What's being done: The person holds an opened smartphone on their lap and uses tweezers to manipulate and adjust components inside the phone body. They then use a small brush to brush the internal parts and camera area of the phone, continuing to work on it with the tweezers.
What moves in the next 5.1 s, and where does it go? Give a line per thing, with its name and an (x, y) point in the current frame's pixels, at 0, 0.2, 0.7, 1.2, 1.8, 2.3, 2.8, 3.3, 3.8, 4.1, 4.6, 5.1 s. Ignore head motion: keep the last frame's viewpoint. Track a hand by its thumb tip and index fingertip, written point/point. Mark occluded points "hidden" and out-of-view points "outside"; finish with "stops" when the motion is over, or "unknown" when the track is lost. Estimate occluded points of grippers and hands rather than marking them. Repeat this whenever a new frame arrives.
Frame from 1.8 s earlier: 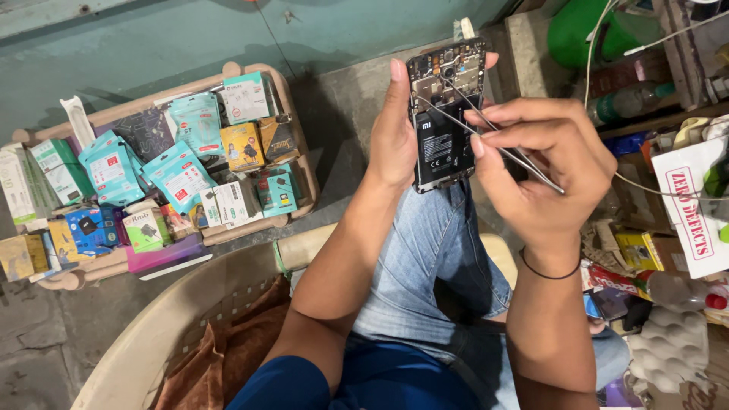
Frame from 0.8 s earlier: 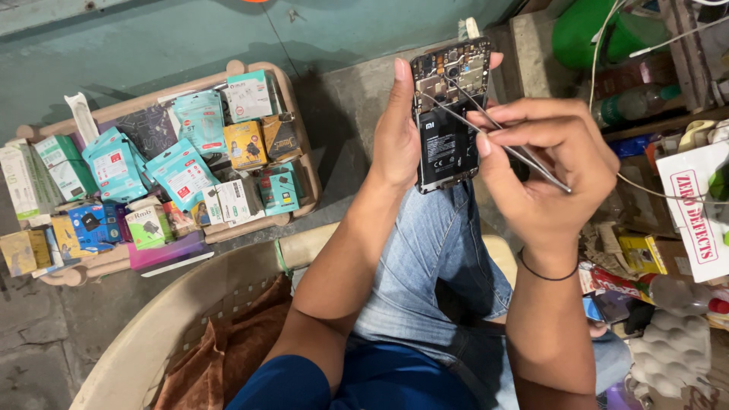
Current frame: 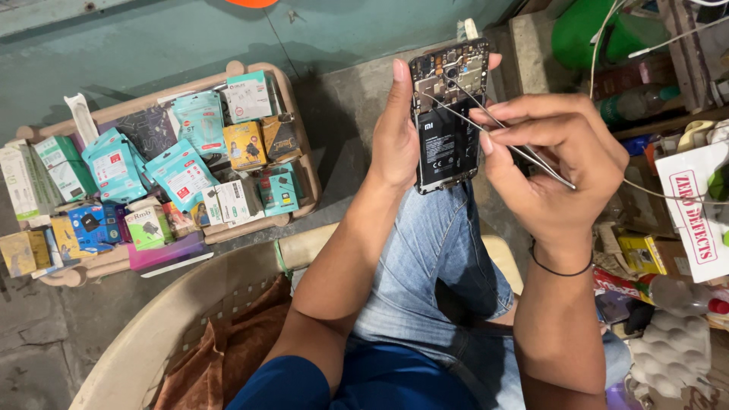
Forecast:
metal tweezers: (503, 137) (503, 136) (504, 135) (504, 134) (506, 130) (509, 120) (511, 123) (509, 123) (507, 121) (635, 75) (598, 120) (564, 135)
right hand: (485, 130)/(503, 129) (485, 130)/(504, 131) (487, 129)/(504, 129) (485, 129)/(501, 130) (483, 127)/(501, 126) (489, 120)/(506, 118) (490, 119)/(507, 120) (486, 118)/(506, 118) (494, 122)/(508, 119) (638, 100)/(646, 98) (609, 118)/(616, 104) (536, 122)/(558, 120)

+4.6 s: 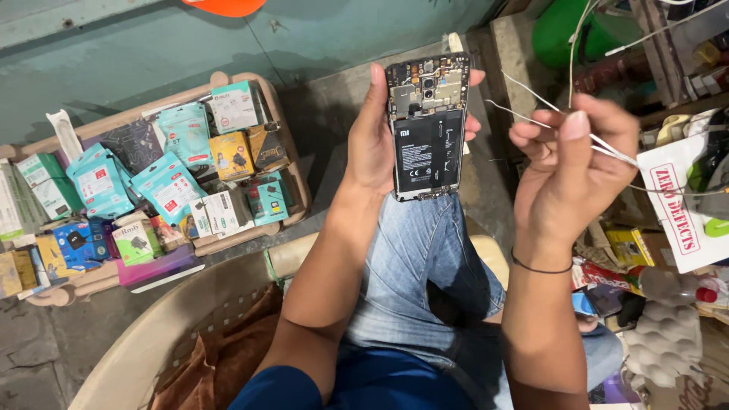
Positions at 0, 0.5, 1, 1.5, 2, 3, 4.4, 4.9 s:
metal tweezers: (566, 125) (534, 140) (535, 134) (556, 111) (556, 113) (556, 115) (517, 157) (523, 154)
right hand: (575, 123)/(582, 109) (508, 129)/(528, 127) (502, 122)/(522, 116) (512, 104)/(535, 90) (510, 104)/(530, 92) (509, 107)/(531, 101) (492, 145)/(511, 145) (500, 141)/(521, 143)

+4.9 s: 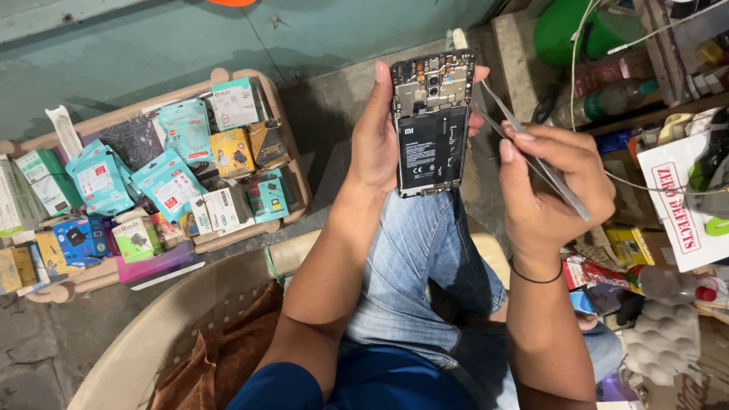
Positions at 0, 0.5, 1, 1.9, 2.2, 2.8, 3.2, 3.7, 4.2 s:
metal tweezers: (529, 153) (505, 176) (481, 169) (475, 160) (475, 160) (484, 173) (483, 173) (481, 174) (475, 170)
right hand: (506, 139)/(527, 141) (484, 162)/(513, 165) (461, 152)/(486, 154) (462, 144)/(474, 144) (462, 142)/(473, 142) (470, 158)/(485, 161) unknown

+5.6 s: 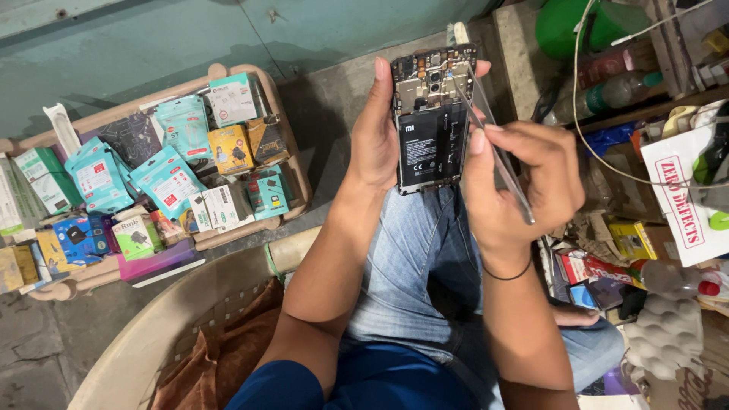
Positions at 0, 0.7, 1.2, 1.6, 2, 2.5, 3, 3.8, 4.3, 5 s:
metal tweezers: (494, 148) (462, 158) (458, 157) (461, 157) (462, 157) (462, 157) (463, 174) (459, 170) stops
right hand: (478, 130)/(497, 136) (451, 137)/(467, 146) (444, 138)/(460, 149) (446, 138)/(464, 149) (446, 137)/(464, 148) (447, 137)/(465, 148) (450, 157)/(463, 164) (445, 154)/(461, 161) stops

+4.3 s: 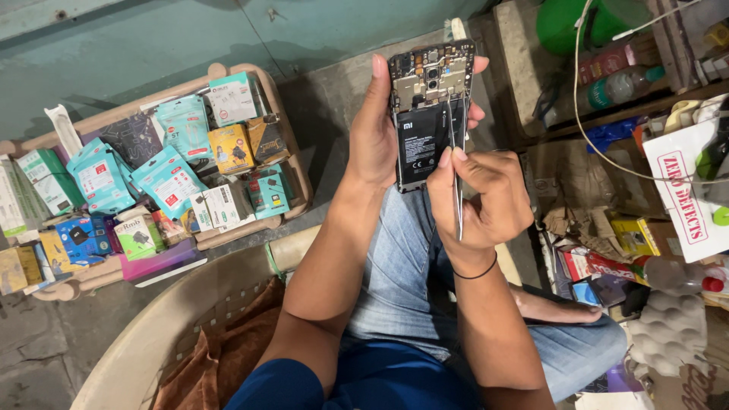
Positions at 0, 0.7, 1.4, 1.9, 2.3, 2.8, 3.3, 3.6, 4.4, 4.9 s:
right hand: (444, 150)/(460, 159) (444, 148)/(461, 157) (449, 146)/(467, 152) (443, 135)/(461, 142) (445, 136)/(464, 145) (443, 137)/(462, 146) (444, 136)/(461, 144) (444, 135)/(461, 144) (550, 335)/(567, 321) (480, 307)/(476, 270)

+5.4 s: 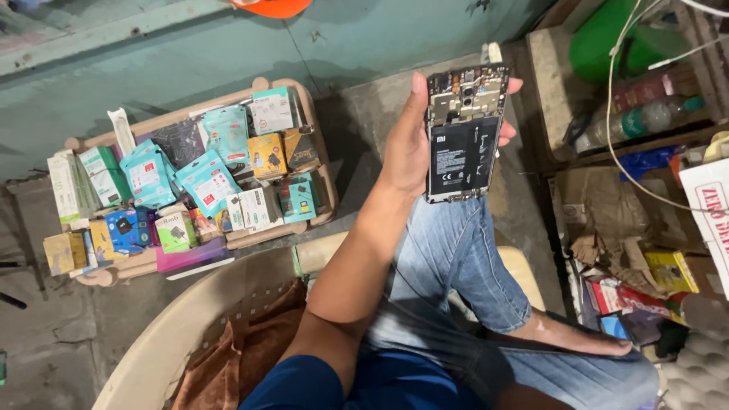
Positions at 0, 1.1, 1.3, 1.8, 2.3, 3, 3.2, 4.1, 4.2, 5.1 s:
metal tweezers: hidden hidden (558, 221) (442, 186) (444, 182) (443, 180) (444, 179) (449, 176) (451, 176) (480, 165)
left hand: (411, 73)/(494, 78) (410, 73)/(495, 84) (409, 73)/(495, 80) (413, 75)/(495, 82) (413, 77)/(489, 79) (413, 77)/(486, 78) (410, 77)/(482, 76) (410, 77)/(482, 74) (410, 77)/(481, 74) (411, 75)/(489, 95)
right hand: (550, 354)/(534, 293) outside/(727, 351) (678, 293)/(570, 177) (438, 188)/(455, 173) (434, 182)/(455, 172) (436, 179)/(454, 169) (438, 178)/(456, 170) (447, 173)/(462, 163) (449, 175)/(463, 164) (484, 158)/(485, 151)

